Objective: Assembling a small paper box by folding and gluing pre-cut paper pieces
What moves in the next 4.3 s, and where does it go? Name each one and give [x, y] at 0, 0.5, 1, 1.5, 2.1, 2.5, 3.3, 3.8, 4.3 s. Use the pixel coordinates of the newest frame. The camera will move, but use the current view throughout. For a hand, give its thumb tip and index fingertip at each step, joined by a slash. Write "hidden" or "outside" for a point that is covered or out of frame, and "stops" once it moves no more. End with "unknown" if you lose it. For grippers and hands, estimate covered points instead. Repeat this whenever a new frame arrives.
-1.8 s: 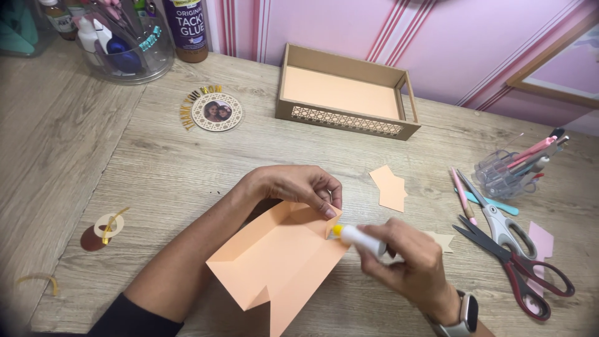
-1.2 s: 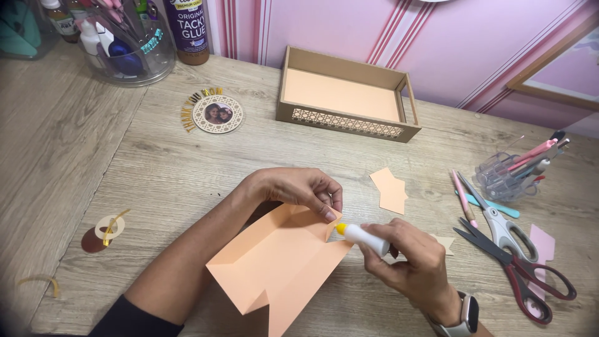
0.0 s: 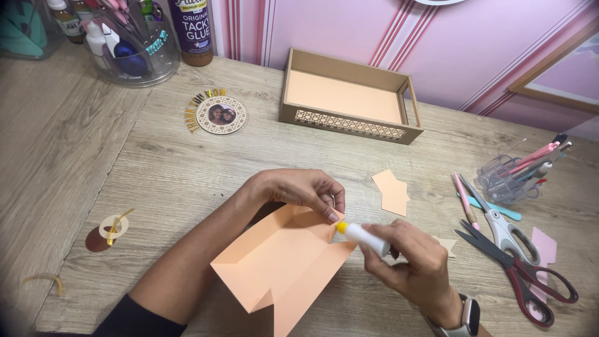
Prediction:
peach paper box: [283, 263] [283, 263] [282, 261] [283, 262] [281, 219] [297, 223] [316, 205] [336, 208] [332, 204]
small white glue bottle with yellow tip: [363, 238] [359, 241] [358, 245] [374, 234] [558, 182] [523, 187] [535, 190] stops
left hand: [336, 222]/[340, 217] [336, 222]/[340, 216] [336, 222]/[339, 216] [335, 223]/[340, 216] [330, 186]/[335, 178] [302, 195]/[310, 185] [277, 231]/[283, 229] [312, 237]/[310, 232] [315, 238]/[311, 227]
right hand: [360, 247]/[366, 227] [356, 250]/[362, 231] [356, 253]/[361, 233] [369, 240]/[375, 224] [546, 182]/[554, 185] [520, 177]/[563, 178] [335, 233]/[328, 226] [333, 230]/[333, 214] [327, 229]/[322, 215]

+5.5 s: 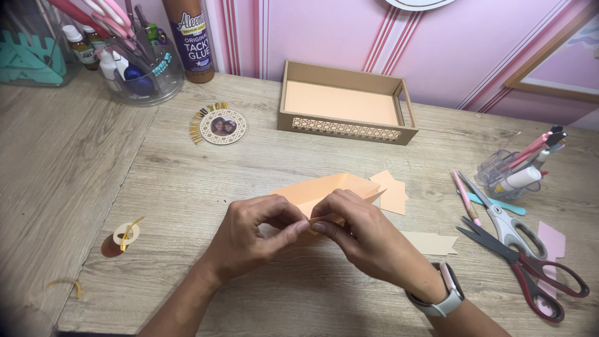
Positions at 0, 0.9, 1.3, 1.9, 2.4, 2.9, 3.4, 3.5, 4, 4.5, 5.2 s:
peach paper box: [323, 199] [315, 195] [316, 191] [313, 189] [312, 194] [311, 195] [312, 195] [311, 193] [319, 197] [335, 200] [326, 221]
left hand: [307, 227]/[305, 227] [314, 233]/[305, 228] [291, 221]/[305, 216] [291, 223]/[305, 223] [288, 227]/[305, 225] [281, 228]/[301, 223] [287, 228]/[304, 227] [291, 228]/[304, 228] [296, 228]/[298, 221] [279, 204]/[281, 202] [348, 218]/[349, 203]
right hand: [315, 226]/[320, 224] [309, 229]/[315, 228] [313, 227]/[317, 219] [310, 230]/[318, 223] [312, 229]/[317, 223] [309, 239]/[314, 225] [312, 235]/[317, 229] [310, 234]/[318, 226] [347, 235]/[360, 148] [368, 208]/[388, 166] [370, 214]/[371, 185]

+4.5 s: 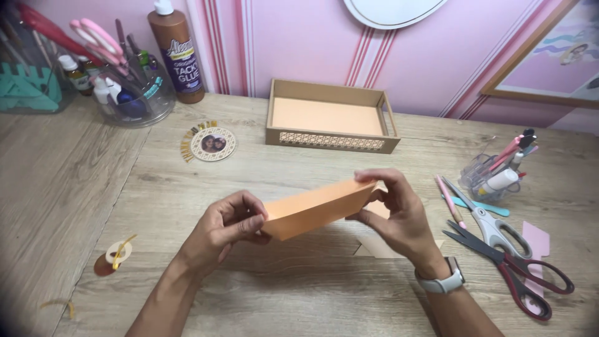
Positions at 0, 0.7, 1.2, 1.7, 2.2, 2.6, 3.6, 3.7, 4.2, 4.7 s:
peach paper box: [316, 209] [307, 229] [306, 230] [306, 229] [306, 229] [306, 230] [313, 215] [313, 216] [310, 224] [314, 222]
left hand: [263, 215]/[265, 213] [327, 224]/[328, 210] [328, 221]/[337, 212] [330, 226]/[338, 213] [331, 225]/[339, 215] [334, 224]/[340, 215] [339, 199]/[340, 191] [339, 201]/[340, 195] [344, 221]/[347, 208] [347, 217]/[344, 212]
right hand: [349, 215]/[365, 174] [350, 220]/[349, 192] [347, 222]/[353, 211] [348, 223]/[353, 211] [348, 223]/[353, 212] [347, 222]/[352, 211] [335, 217]/[354, 179] [335, 218]/[354, 181] [353, 205]/[349, 205] [351, 211]/[350, 211]

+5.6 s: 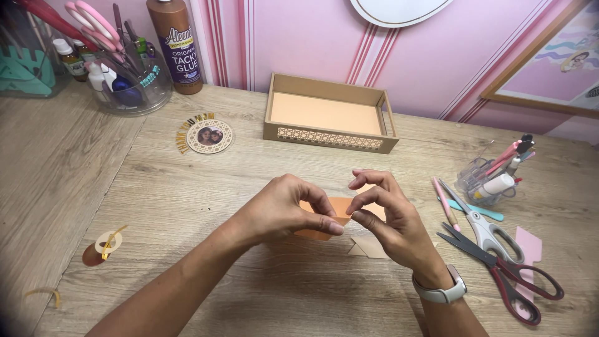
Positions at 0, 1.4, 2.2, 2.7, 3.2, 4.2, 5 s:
peach paper box: [320, 218] [322, 219] [319, 219] [318, 221] [320, 220] [303, 196] [297, 204]
left hand: [341, 233]/[336, 224] [335, 248]/[328, 228] [345, 234]/[337, 220] [349, 230]/[343, 220] [335, 242]/[328, 228] [260, 202]/[247, 164] [269, 218]/[302, 155]
right hand: [353, 212]/[350, 212] [355, 213]/[352, 212] [354, 214]/[351, 213] [350, 217]/[348, 215] [347, 220]/[346, 218] [360, 197]/[366, 172] [317, 227]/[303, 166]

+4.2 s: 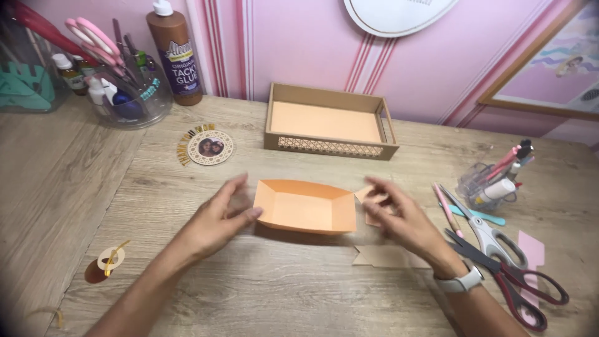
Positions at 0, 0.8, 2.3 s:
peach paper box: [305, 207] [300, 215] [305, 220]
left hand: [263, 214]/[249, 176] [272, 230]/[303, 166] [269, 190]/[266, 162]
right hand: [363, 206]/[367, 180] [321, 237]/[304, 177] [386, 203]/[387, 202]

